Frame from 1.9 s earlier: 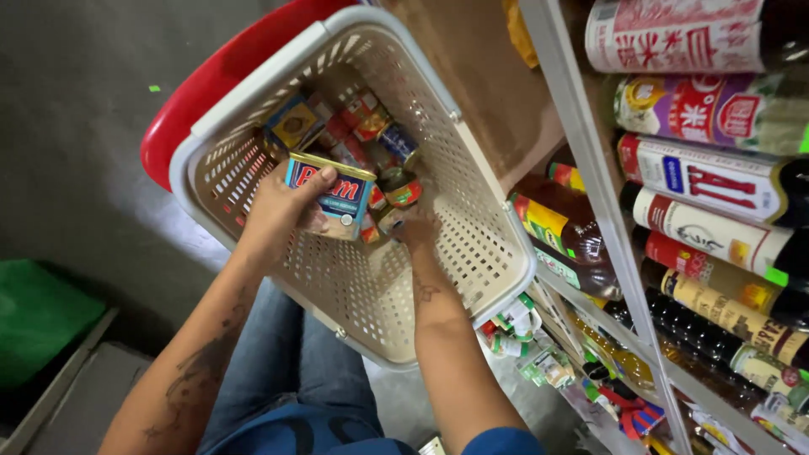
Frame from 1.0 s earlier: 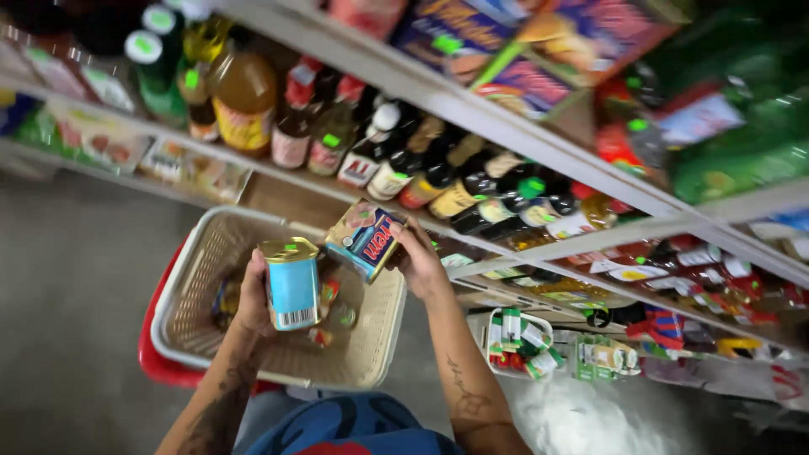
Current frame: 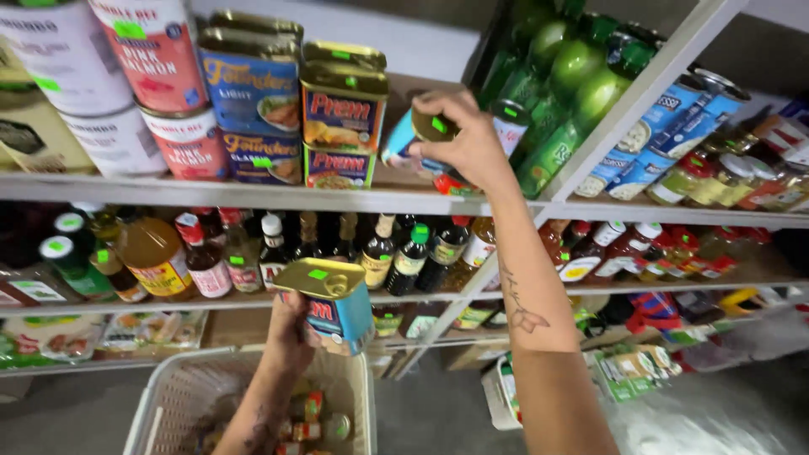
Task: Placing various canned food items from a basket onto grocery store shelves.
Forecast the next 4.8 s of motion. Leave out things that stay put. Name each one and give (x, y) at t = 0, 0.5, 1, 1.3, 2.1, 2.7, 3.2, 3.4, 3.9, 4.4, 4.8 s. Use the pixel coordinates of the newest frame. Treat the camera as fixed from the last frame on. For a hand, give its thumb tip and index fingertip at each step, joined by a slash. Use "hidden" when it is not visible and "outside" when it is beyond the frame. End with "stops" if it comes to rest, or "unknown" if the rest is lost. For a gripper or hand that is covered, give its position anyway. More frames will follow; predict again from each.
light blue Prem can: (325, 307) (337, 292) (371, 250) (450, 205) (438, 115) (415, 133) (408, 136) hidden hidden hidden hidden
light blue Prem can: (417, 142) (408, 167) (422, 169) stops
blue Spam Lite can: (220, 448) (220, 448) (220, 448) (220, 448) (220, 448) (220, 448) (220, 448) (220, 448) (220, 448) outside (263, 447)
left hand: (291, 300)/(322, 265) (315, 284)/(323, 263) (324, 237)/(344, 229) (420, 234)/(392, 173) (459, 207)/(463, 165) (457, 210)/(460, 168) (457, 215)/(458, 172) (415, 243)/(439, 221) outside outside (186, 453)/outside
right hand: (413, 151)/(420, 106) (394, 167)/(393, 134) (417, 166)/(418, 137) (440, 250)/(438, 159) (434, 116)/(423, 99) (427, 136)/(421, 121) (429, 140)/(421, 126) (462, 141)/(469, 119) (291, 408)/(285, 408) outside/(227, 445) (248, 430)/(254, 434)

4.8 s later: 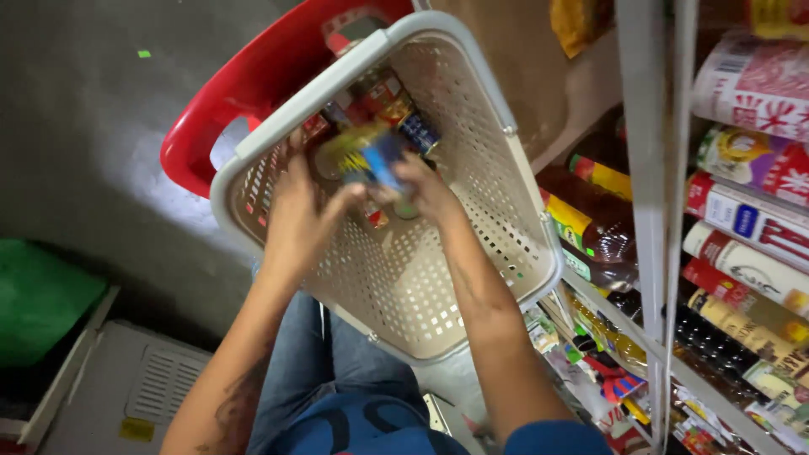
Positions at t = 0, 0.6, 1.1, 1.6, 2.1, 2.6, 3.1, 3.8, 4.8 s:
blue Spam Lite can: (363, 159) (395, 269) (394, 238) (519, 346) outside outside outside outside outside
dark blue Spam can: (418, 133) (410, 125) (430, 185) (609, 353) outside outside outside outside outside
left hand: (359, 189)/(306, 123) (409, 268)/(374, 239) (401, 242)/(355, 207) (498, 288)/(486, 263) outside outside outside outside outside
right hand: (390, 169)/(378, 157) (413, 148)/(428, 121) (428, 194)/(448, 186) (603, 382)/(626, 319) outside outside outside outside outside

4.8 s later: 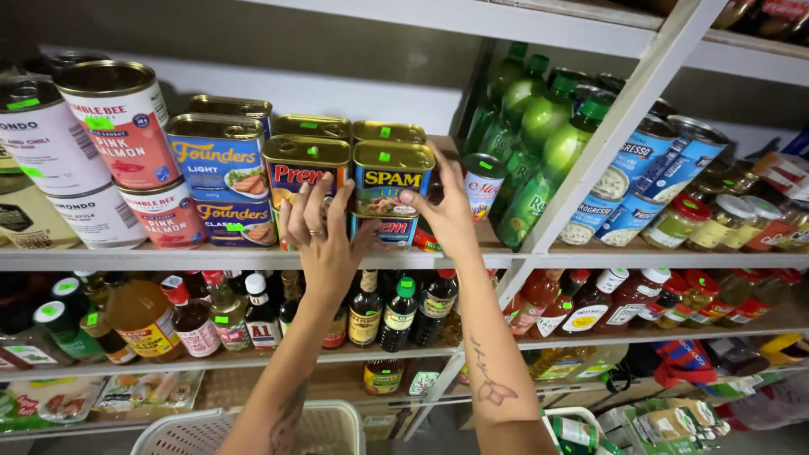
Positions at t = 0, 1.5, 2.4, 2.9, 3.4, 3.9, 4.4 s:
blue Spam Lite can: (392, 179) (376, 207) stops
left hand: (377, 217)/(346, 184) (326, 222)/(298, 186) (295, 454)/(284, 421) outside outside outside outside
right hand: (398, 196)/(429, 143) (408, 224)/(434, 175) (335, 418)/(338, 398) unknown

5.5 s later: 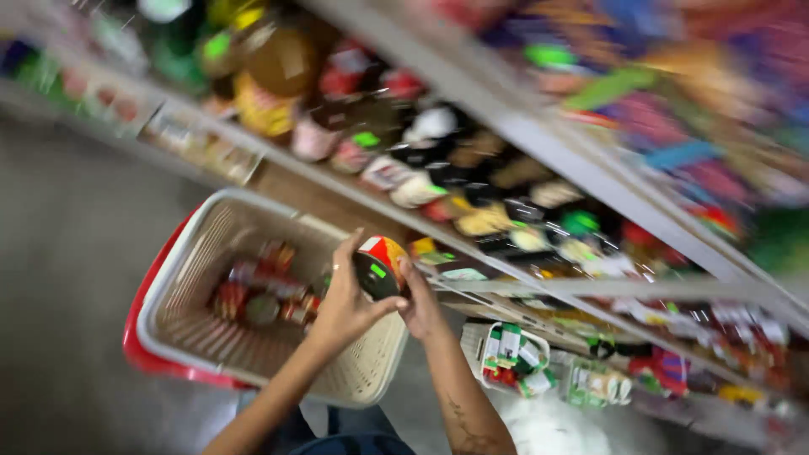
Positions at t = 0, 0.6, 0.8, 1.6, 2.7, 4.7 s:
small round red-orange can: (378, 268) (732, 351) outside outside (704, 71) hidden
left hand: (402, 307)/(360, 233) (698, 405)/outside outside outside (767, 234)/(778, 169) (283, 346)/(251, 298)
right hand: (406, 265)/(390, 255) (735, 403)/(808, 333) outside outside (728, 48)/(732, 20) (301, 309)/(300, 314)

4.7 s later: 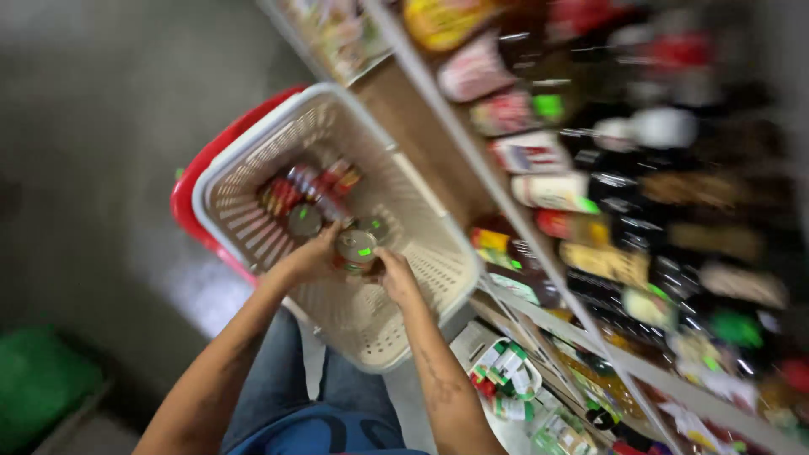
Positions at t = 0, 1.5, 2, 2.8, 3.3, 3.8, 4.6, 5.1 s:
small round red-orange can: (358, 250) outside outside hidden hidden hidden hidden hidden
small round red-orange can: hidden hidden hidden hidden hidden (339, 234) (345, 193) (677, 362)
left hand: (348, 278)/(338, 217) outside outside outside (566, 276)/(552, 264) (349, 302)/(337, 304) (356, 267)/(346, 260) outside/(765, 343)
right hand: (377, 250)/(372, 253) outside outside outside (672, 410)/(670, 390) (338, 239)/(340, 229) (349, 196)/(345, 186) outside

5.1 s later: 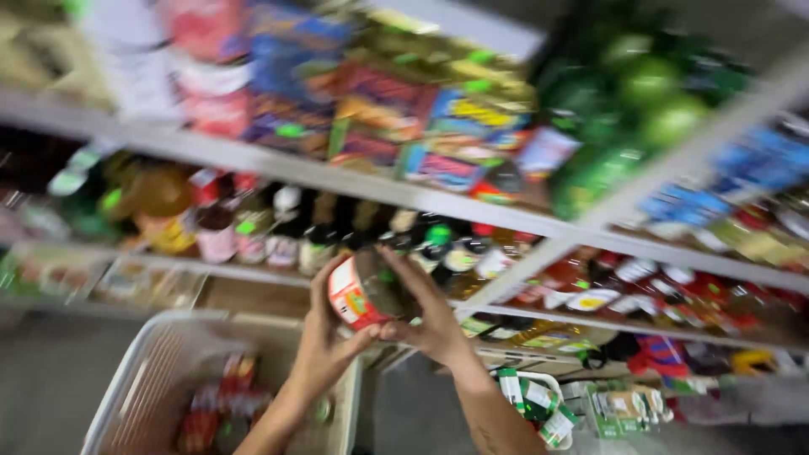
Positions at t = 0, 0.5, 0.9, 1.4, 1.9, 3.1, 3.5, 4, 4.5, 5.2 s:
small round red-orange can: (368, 291) (557, 205) (545, 204) (530, 168) (518, 175) (525, 178) stops
small round red-orange can: hidden hidden hidden hidden hidden hidden (263, 415) (273, 421) (255, 418) (428, 344)
left hand: (384, 323)/(345, 254) (527, 196)/(564, 198) (513, 169)/(564, 212) (520, 211)/(523, 194) (515, 190)/(518, 170) (435, 246)/(420, 242) (261, 430)/(251, 428) outside (251, 453)/(245, 454) (440, 386)/(408, 305)
right hand: (384, 327)/(389, 252) (603, 255)/(619, 177) (583, 235)/(590, 169) (542, 184)/(559, 147) (542, 176)/(559, 139) (565, 197)/(572, 184) (300, 390)/(290, 381) (272, 436)/(270, 424) (267, 406)/(272, 411) (446, 373)/(450, 315)

